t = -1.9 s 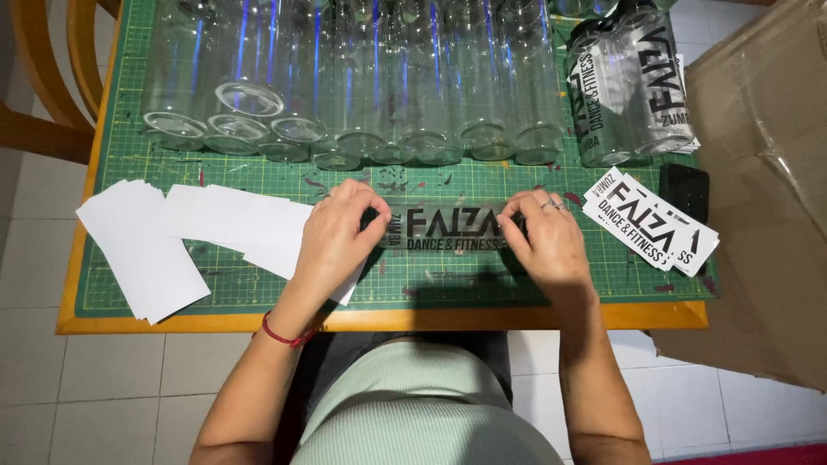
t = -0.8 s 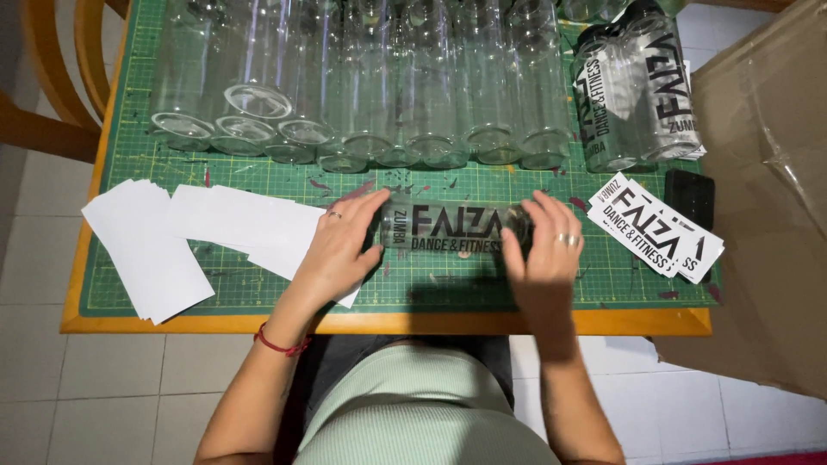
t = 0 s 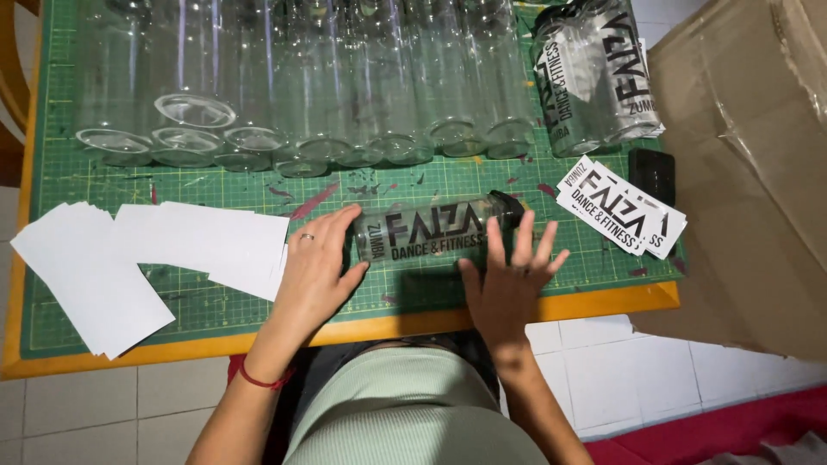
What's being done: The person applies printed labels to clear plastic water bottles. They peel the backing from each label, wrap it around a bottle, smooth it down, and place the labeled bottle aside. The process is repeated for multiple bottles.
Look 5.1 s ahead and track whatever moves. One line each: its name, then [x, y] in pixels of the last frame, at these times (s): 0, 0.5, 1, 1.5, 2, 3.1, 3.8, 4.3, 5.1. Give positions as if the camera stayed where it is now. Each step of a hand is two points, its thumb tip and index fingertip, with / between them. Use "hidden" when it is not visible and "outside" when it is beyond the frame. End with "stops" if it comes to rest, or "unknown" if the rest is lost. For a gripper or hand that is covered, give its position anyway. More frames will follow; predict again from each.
left hand: [365, 268]/[361, 209] [367, 268]/[361, 211] [364, 268]/[360, 210] [366, 268]/[360, 210] [368, 269]/[361, 211] [351, 259]/[383, 218] [393, 236]/[399, 208] [393, 230]/[398, 209] [396, 237]/[400, 208]
right hand: [459, 260]/[489, 219] [358, 284]/[366, 237] [402, 268]/[420, 222] [422, 254]/[456, 208] [338, 288]/[361, 223] [456, 247]/[486, 199] [450, 234]/[471, 199] [411, 234]/[431, 199] [453, 236]/[458, 191]

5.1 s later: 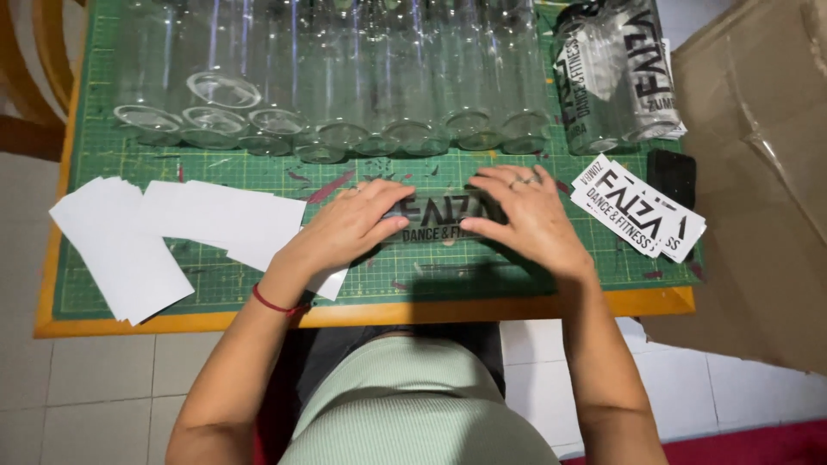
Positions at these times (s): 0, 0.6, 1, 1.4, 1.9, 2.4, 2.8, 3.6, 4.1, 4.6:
clear plastic bottle with black cap: [447, 212] [450, 209] [442, 210] [443, 214] [438, 220] [440, 226] [437, 229] [435, 230] [450, 226] [571, 166]
clear FAIZA printed label: [439, 216] [433, 211] [435, 213] [438, 217] [433, 224] [431, 227] [425, 232] [424, 232] [433, 230] [552, 190]
left hand: [407, 223]/[412, 196] [406, 212]/[412, 193] [411, 228]/[410, 190] [408, 266]/[406, 196] [428, 255]/[426, 195] [407, 254]/[404, 194] [404, 258]/[404, 194] [395, 263]/[398, 202] [392, 269]/[406, 202] [542, 275]/[531, 190]
right hand: [462, 226]/[470, 183] [392, 240]/[417, 189] [447, 228]/[454, 186] [473, 253]/[473, 181] [440, 250]/[454, 194] [472, 248]/[478, 189] [647, 181]/[723, 174] [650, 180]/[720, 180] [607, 209]/[647, 189] [522, 251]/[598, 204]

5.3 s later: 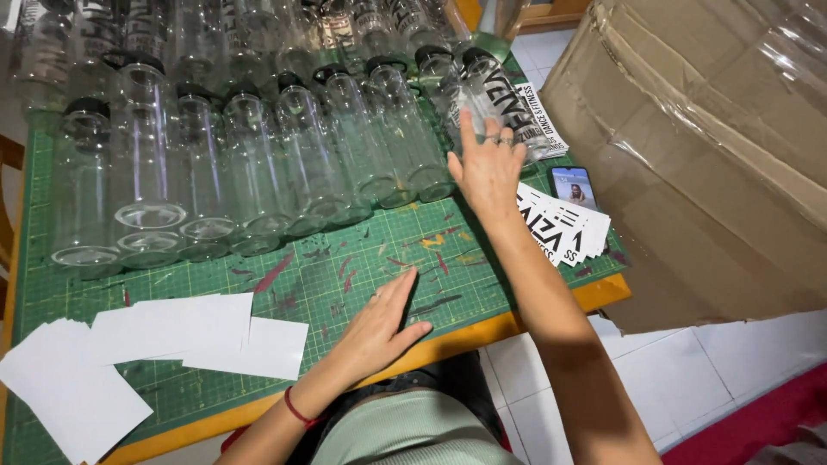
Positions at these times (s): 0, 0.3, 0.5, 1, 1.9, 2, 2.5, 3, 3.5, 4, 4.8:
clear plastic bottle with black cap: [410, 127] [410, 127] [410, 127] [410, 127] [378, 283] [378, 288] [365, 290] [370, 283] [370, 291] [368, 280] [356, 278]
clear FAIZA printed label: [545, 225] [545, 225] [545, 225] [545, 225] [545, 225] [545, 225] [537, 212] [552, 216] [474, 245] [446, 244] [375, 294]
left hand: [432, 330]/[416, 270] [424, 324]/[409, 271] [420, 323]/[406, 272] [412, 329]/[397, 274] [351, 338]/[338, 282] [347, 340]/[338, 286] [328, 336]/[322, 277] [328, 326]/[330, 275] [337, 328]/[340, 288] [345, 315]/[341, 274] [364, 327]/[337, 274]
right hand: [450, 155]/[464, 113] [447, 148]/[464, 116] [447, 144]/[465, 112] [400, 167]/[436, 125] [510, 246]/[530, 209] [517, 245]/[536, 210] [540, 238]/[559, 198] [582, 229]/[584, 221] [512, 254]/[511, 246] [491, 256]/[494, 238] [433, 292]/[427, 268]

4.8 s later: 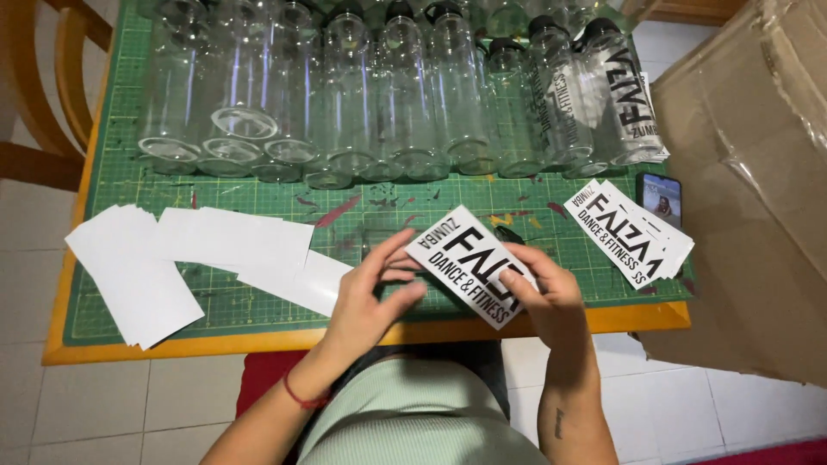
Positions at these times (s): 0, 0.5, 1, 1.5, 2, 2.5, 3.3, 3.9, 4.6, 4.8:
clear FAIZA printed label: [473, 266] [519, 259] [512, 259] [508, 257] [501, 255] [495, 255] [493, 256] [492, 259] stops
left hand: [426, 291]/[409, 230] [473, 287]/[485, 261] [471, 307]/[489, 261] stops
right hand: [499, 274]/[498, 248] [486, 272]/[484, 259] [484, 280]/[489, 272] stops

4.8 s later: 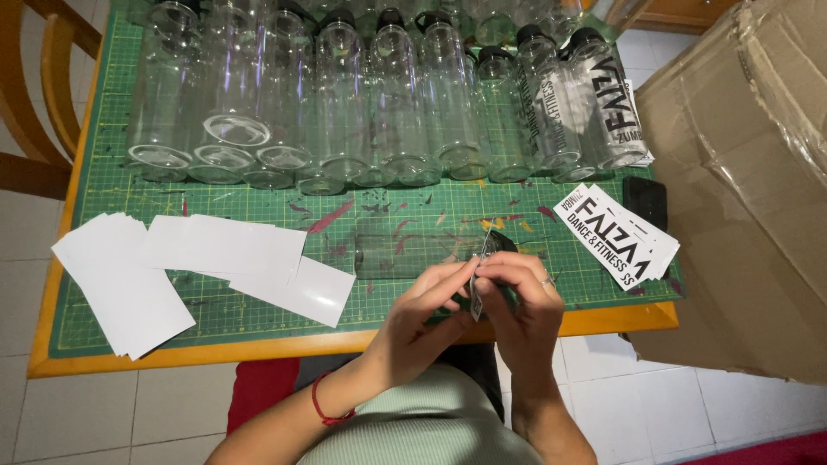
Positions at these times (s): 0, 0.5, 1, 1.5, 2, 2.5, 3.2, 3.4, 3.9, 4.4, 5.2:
clear FAIZA printed label: [481, 269] [481, 271] [460, 278] [541, 277] [556, 282] [444, 297] [432, 319] [435, 300] [429, 264] stops
white label backing sheet: hidden hidden [463, 294] [306, 264] [229, 246] stops
left hand: [464, 316]/[479, 263] [460, 318]/[479, 265] [438, 307]/[439, 304] [202, 278]/[207, 274] [187, 264]/[176, 247] [422, 314]/[431, 292] [370, 317]/[374, 304] [374, 299]/[373, 296] [372, 259]/[361, 264] stops
right hand: [482, 279]/[480, 274] [481, 282]/[479, 276] [488, 303]/[487, 314] [623, 270]/[606, 255] [601, 306]/[598, 289] [450, 341]/[449, 326] [491, 314]/[490, 318] [492, 291]/[493, 297] [481, 255]/[489, 265] [478, 250]/[486, 261] [476, 249]/[485, 259]

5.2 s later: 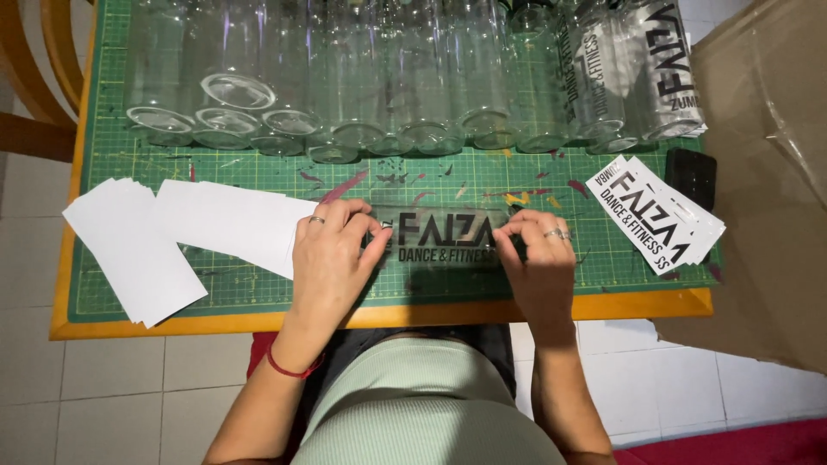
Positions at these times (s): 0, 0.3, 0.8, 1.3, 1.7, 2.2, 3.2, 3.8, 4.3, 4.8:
left hand: [389, 231]/[371, 239] [390, 231]/[371, 239] [392, 232]/[371, 239] [390, 230]/[370, 241] [390, 230]/[371, 238] [390, 230]/[371, 238] [392, 229]/[372, 236] [389, 231]/[368, 228] [361, 263]/[376, 202] [394, 266]/[389, 207]
right hand: [496, 228]/[506, 239] [497, 228]/[507, 239] [497, 227]/[507, 239] [496, 226]/[507, 238] [495, 225]/[505, 237] [495, 223]/[505, 237] [494, 223]/[507, 236] [499, 223]/[514, 231] [500, 224]/[515, 228] [423, 270]/[432, 234]

